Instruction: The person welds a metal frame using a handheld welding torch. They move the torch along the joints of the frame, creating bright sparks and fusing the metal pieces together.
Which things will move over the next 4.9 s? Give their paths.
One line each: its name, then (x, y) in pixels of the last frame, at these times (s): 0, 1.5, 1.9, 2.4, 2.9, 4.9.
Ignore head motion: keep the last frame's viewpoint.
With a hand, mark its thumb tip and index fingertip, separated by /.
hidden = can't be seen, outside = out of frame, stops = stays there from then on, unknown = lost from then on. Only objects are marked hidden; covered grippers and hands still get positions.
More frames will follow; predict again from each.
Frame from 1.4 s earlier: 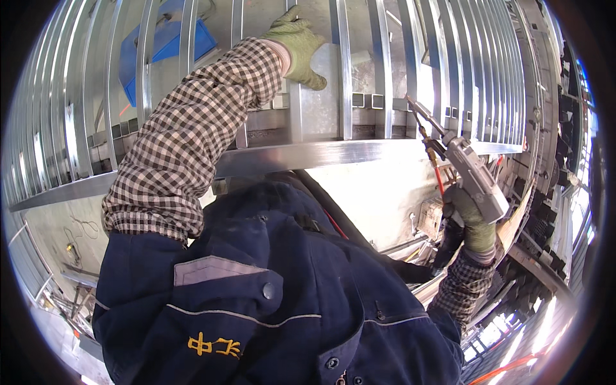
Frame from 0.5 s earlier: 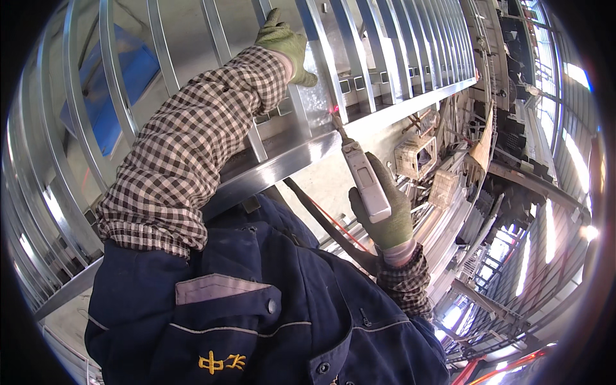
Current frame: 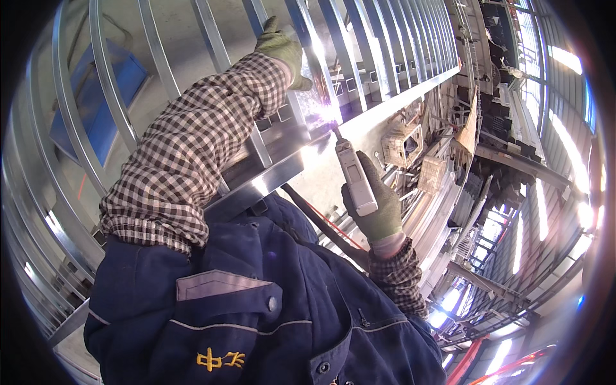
silver handheld laser welding torch: (355, 177) (385, 170) (334, 137) (326, 133) (321, 129) (364, 105)
black sleeved welding cable: (332, 234) (332, 234) hidden hidden hidden (361, 184)
left hand: (308, 84)/(288, 50) (319, 93)/(297, 66) (304, 83)/(279, 65) (298, 82)/(276, 74) (290, 81)/(283, 69) (368, 195)/(363, 180)
right hand: (344, 186)/(363, 152) (368, 186)/(380, 152) (326, 150)/(344, 112) (318, 145)/(339, 106) (314, 144)/(336, 104) (354, 123)/(345, 110)

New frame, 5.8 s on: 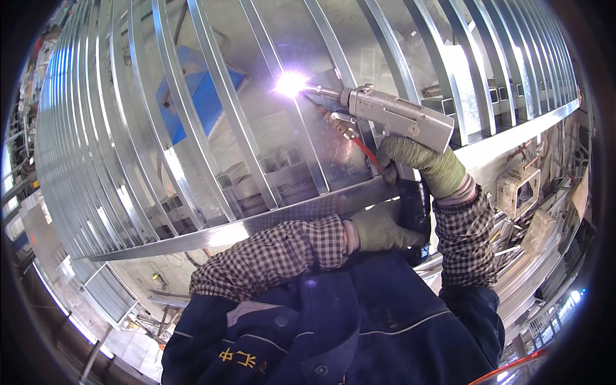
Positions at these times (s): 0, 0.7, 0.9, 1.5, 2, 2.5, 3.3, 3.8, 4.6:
silver handheld laser welding torch: (399, 117) (401, 118) (402, 119) (411, 124) (433, 194) (428, 164) (426, 157) (425, 154) hidden
black sleeved welding cable: (415, 223) (418, 220) (419, 220) (424, 223) (449, 276) (470, 241) (479, 220) (483, 208) (500, 215)
left hand: (424, 240)/(423, 227) (432, 238)/(428, 224) (433, 240)/(429, 222) (437, 245)/(438, 225) (450, 312)/(468, 285) (482, 278)/(497, 241) (498, 254)/(506, 211) (501, 242)/(508, 204) (435, 220)/(441, 190)
right hand: (384, 150)/(376, 138) (390, 150)/(379, 141) (391, 151)/(381, 145) (401, 159)/(391, 148) (422, 217)/(416, 206) (423, 193)/(415, 188) (425, 191)/(409, 179) (429, 191)/(409, 173) (580, 252)/(583, 211)

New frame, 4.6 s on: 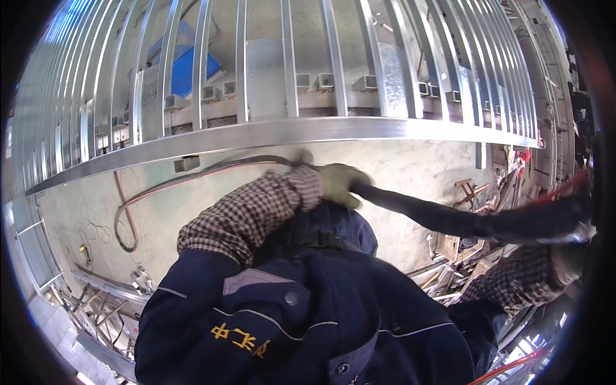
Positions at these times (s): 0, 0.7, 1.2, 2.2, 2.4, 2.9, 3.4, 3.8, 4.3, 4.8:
silver handheld laser welding torch: hidden hidden (428, 16) (401, 61) (401, 61) (400, 59) (403, 59) (405, 61) (405, 61) (429, 53)
black sleeved welding cable: (433, 216) (445, 150) (491, 108) (475, 101) stops
left hand: (357, 209)/(368, 184) (334, 178)/(335, 166) (376, 149)/(363, 117) (333, 80)/(315, 74) (333, 80)/(315, 75) (331, 78)/(319, 80) (335, 78)/(320, 78) (333, 77)/(318, 77) (331, 77)/(315, 78) (337, 60)/(307, 45)
right hand: (533, 171)/(522, 140) (516, 40)/(501, 23) (440, 30)/(423, 23) (420, 79)/(392, 73) (420, 80)/(392, 75) (420, 77)/(389, 73) (423, 80)/(389, 73) (425, 79)/(395, 73) (422, 80)/(391, 74) (443, 76)/(421, 66)

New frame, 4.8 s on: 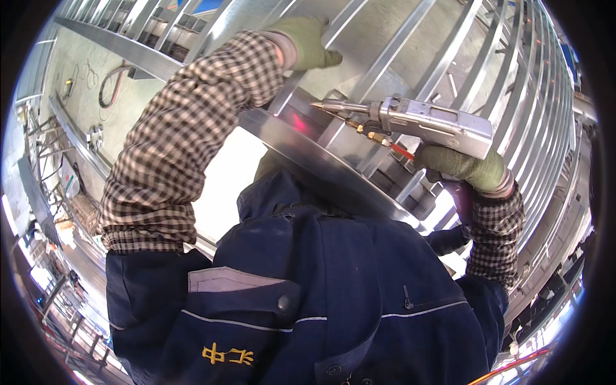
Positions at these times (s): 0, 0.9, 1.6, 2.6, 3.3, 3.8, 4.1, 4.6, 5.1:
silver handheld laser welding torch: (435, 123) (436, 154) (427, 149) (429, 151) (431, 153) (434, 155) (445, 157) (464, 175) (445, 188)
left hand: (335, 58)/(322, 26) (414, 77)/(383, 22) (397, 84)/(372, 42) (397, 83)/(371, 41) (312, 139)/(314, 133) (294, 150)/(289, 140) (296, 153)/(294, 142) unknown
right hand: (426, 161)/(415, 129) (431, 189)/(416, 153) (421, 181)/(406, 150) (426, 185)/(408, 150) (427, 185)/(413, 155) (432, 189)/(416, 158) (438, 185)/(427, 162) (442, 191)/(444, 161) (423, 205)/(425, 179)

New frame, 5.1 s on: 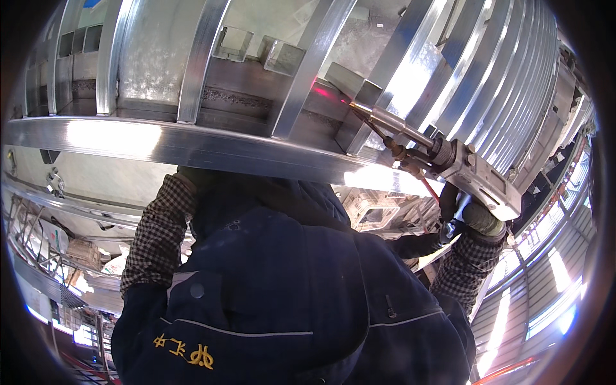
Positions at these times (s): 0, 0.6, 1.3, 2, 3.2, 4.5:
silver handheld laser welding torch: (478, 179) (474, 185) (439, 202) (415, 180) (437, 175) (455, 183)
black sleeved welding cable: (414, 246) (419, 248) (282, 307) (295, 328) (303, 327) (316, 322)
right hand: (460, 201)/(453, 159) (451, 209)/(452, 179) (405, 249)/(429, 178) (381, 223)/(414, 173) (405, 221)/(432, 183) (428, 222)/(444, 189)

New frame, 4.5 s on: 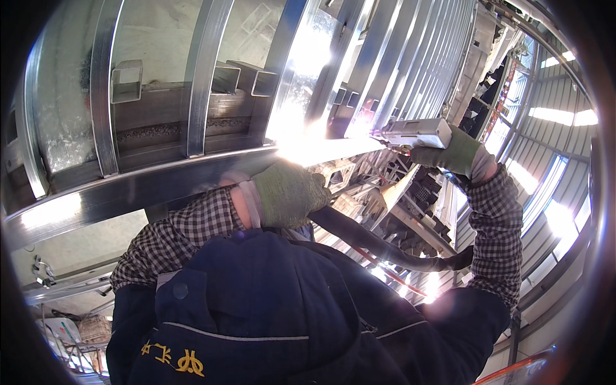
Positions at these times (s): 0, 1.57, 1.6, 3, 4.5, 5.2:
silver handheld laser welding torch: (419, 134) (420, 156) (417, 157) (378, 177) (392, 176) (382, 133)
black sleeved welding cable: (371, 244) (337, 219) (339, 218) (357, 211) stops
left hand: (304, 218)/(317, 200) (268, 219)/(288, 189) (276, 219)/(291, 185) (366, 86)/(363, 55) (368, 88)/(365, 59) (374, 74)/(370, 51)
right hand: (413, 156)/(413, 138) (407, 165)/(408, 157) (403, 165)/(405, 159) (373, 182)/(390, 160) (387, 180)/(400, 158) (374, 137)/(398, 116)

